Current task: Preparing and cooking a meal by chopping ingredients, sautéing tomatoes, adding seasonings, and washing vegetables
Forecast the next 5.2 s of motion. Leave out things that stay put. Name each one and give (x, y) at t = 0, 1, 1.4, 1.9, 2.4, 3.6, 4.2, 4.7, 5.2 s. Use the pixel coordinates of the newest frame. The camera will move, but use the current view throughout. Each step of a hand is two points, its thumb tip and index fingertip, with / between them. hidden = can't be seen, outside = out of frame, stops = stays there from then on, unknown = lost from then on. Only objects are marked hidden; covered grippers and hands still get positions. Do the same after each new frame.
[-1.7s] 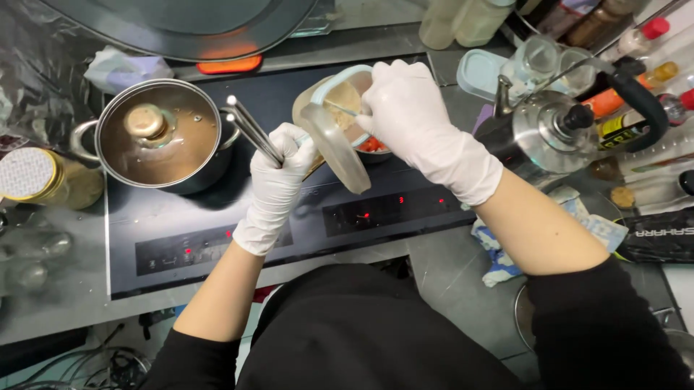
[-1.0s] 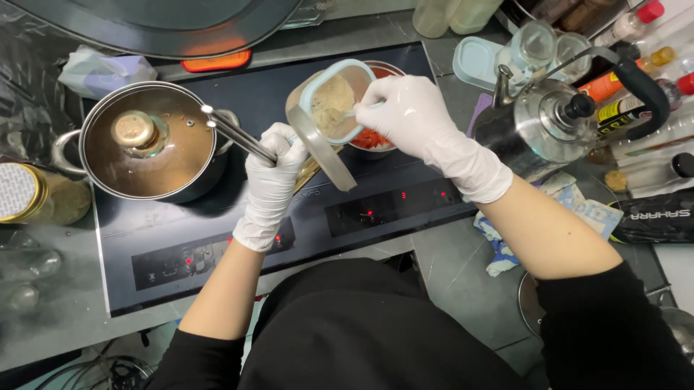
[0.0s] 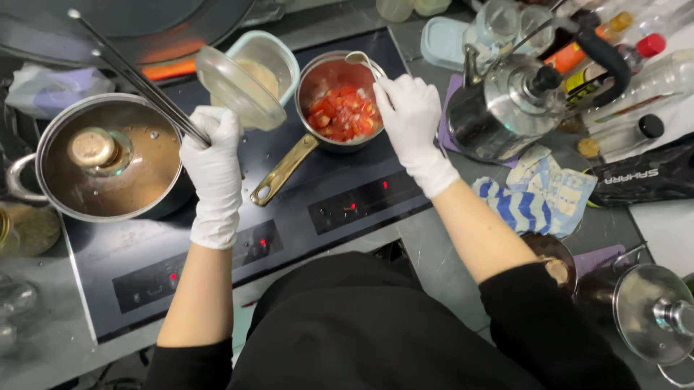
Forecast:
light blue seasoning container with clear flip lid: (254, 76) (456, 12) (457, 20) (447, 38) stops
long metal chopsticks with wooden handles: (152, 92) outside (439, 12) (414, 94) (420, 175) (404, 95) (406, 96) (409, 86) (400, 91)
left hand: (233, 111)/(224, 143) (447, 15)/(442, 18) (458, 43)/(452, 47) (431, 63)/(452, 82) (434, 143)/(463, 147) (379, 226)/(390, 200) (362, 182)/(367, 152) (308, 174)/(294, 151) (306, 173)/(292, 147)
right hand: (376, 83)/(381, 91) (552, 216)/(540, 198) (552, 228)/(538, 213) (564, 216)/(580, 211) (412, 214)/(423, 192) (405, 90)/(402, 92) (402, 92)/(398, 93) (390, 84)/(390, 85) (380, 103)/(381, 104)

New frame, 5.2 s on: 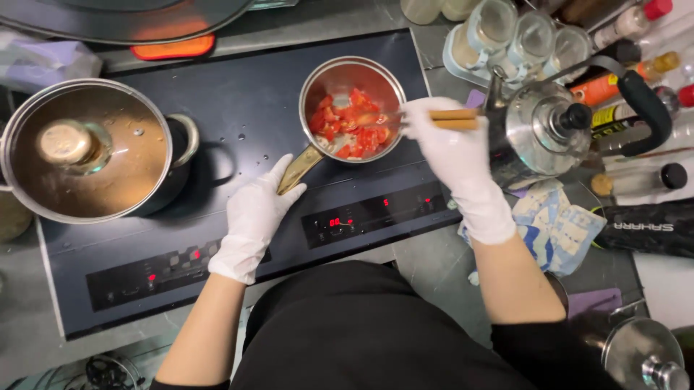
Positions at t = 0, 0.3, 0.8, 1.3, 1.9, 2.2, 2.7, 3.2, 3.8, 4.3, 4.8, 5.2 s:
long metal chopsticks with wooden handles: (418, 119) (391, 132) (367, 139) (377, 135) (371, 133) (376, 135) (362, 132) (352, 145) (364, 150) (358, 157) (358, 152) (364, 143)
right hand: (393, 129)/(394, 131) (377, 127)/(378, 129) (367, 129)/(361, 133) (379, 127)/(372, 130) (373, 121)/(362, 124) (375, 122)/(368, 126) (364, 124)/(354, 127) (351, 138)/(345, 140) (346, 140)/(355, 149) (351, 150)/(357, 154) (348, 152)/(351, 149) (351, 138)/(350, 137)

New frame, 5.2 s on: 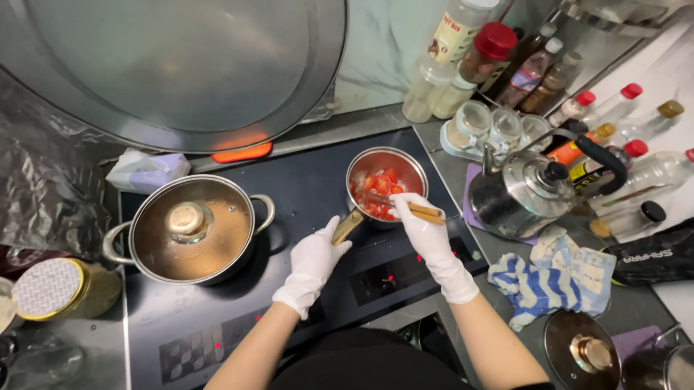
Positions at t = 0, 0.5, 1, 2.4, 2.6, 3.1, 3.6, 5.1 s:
long metal chopsticks with wooden handles: (401, 206) (400, 206) (416, 200) (379, 287) (364, 256) (324, 260) (332, 233) outside
small glass lid with gold knob: (582, 352) (582, 352) (582, 352) (585, 346) (591, 352) (394, 188) (398, 183) hidden
left hand: (349, 244)/(336, 218) (344, 244)/(332, 217) (347, 243)/(335, 218) (364, 251)/(366, 249) (354, 253)/(362, 248) (322, 256)/(333, 245) (333, 234)/(343, 226) outside
right hand: (391, 203)/(390, 203) (391, 201)/(390, 200) (408, 192)/(413, 192) (588, 339)/(607, 343) (592, 344)/(596, 356) (393, 187)/(397, 165) (379, 187)/(390, 170) outside

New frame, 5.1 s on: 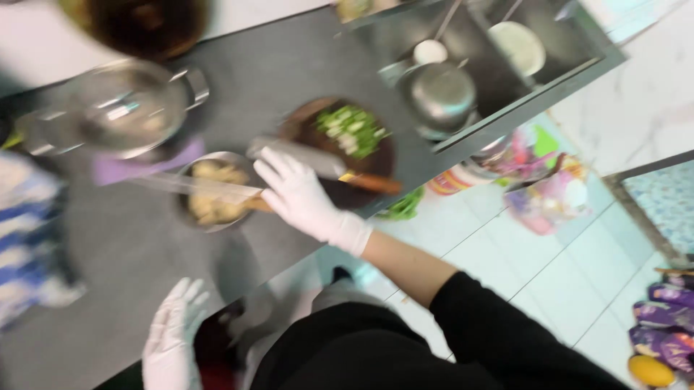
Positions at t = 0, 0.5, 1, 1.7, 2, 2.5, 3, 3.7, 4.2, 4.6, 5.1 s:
long metal chopsticks with wooden handles: (211, 190) (301, 151) hidden hidden hidden hidden hidden hidden hidden hidden hidden
perforated steel colander: (439, 95) (439, 95) (428, 101) (496, 6) (468, 30) (395, 80) (410, 75) (416, 70) (418, 72) (422, 73) (419, 77)
cut green vegetables: hidden hidden hidden (564, 10) (564, 10) (444, 85) (446, 78) (443, 91) (443, 87) (440, 91) (437, 90)
left hand: (181, 302)/(184, 283) (385, 140)/(380, 134) (411, 92)/(390, 104) (472, 19)/(450, 36) (468, 56)/(441, 64) (424, 105)/(398, 113) (439, 95)/(412, 107) (442, 95)/(414, 102) (445, 97)/(422, 103) (447, 95)/(425, 101) (445, 102)/(422, 107)
right hand: (266, 192)/(260, 166) (465, 125)/(458, 117) (470, 83)/(466, 94) outside (497, 67)/(485, 63) (426, 122)/(406, 99) (444, 124)/(415, 105) (419, 126)/(402, 109) (429, 109)/(417, 88) (420, 115)/(412, 103) (416, 120)/(406, 99)

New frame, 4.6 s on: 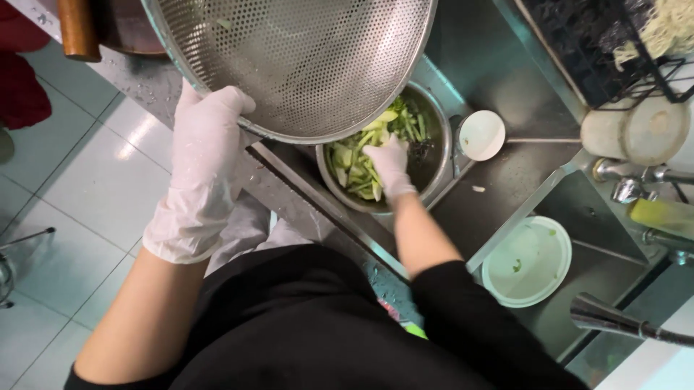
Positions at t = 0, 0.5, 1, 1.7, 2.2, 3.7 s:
perforated steel colander: (291, 46) (287, 45) (296, 45) (280, 57) (289, 61) (234, 41)
cut green vegetables: (374, 154) (372, 146) (377, 145) (387, 149) (388, 150) (375, 150)
left hand: (252, 108)/(231, 67) (244, 111)/(227, 72) (247, 108)/(232, 70) (228, 119)/(219, 80) (234, 123)/(223, 86) (210, 134)/(187, 92)
right hand: (362, 150)/(385, 137) (353, 147)/(384, 126) (344, 179)/(373, 131) (347, 172)/(336, 154) (349, 160)/(342, 140) (356, 151)/(381, 120)

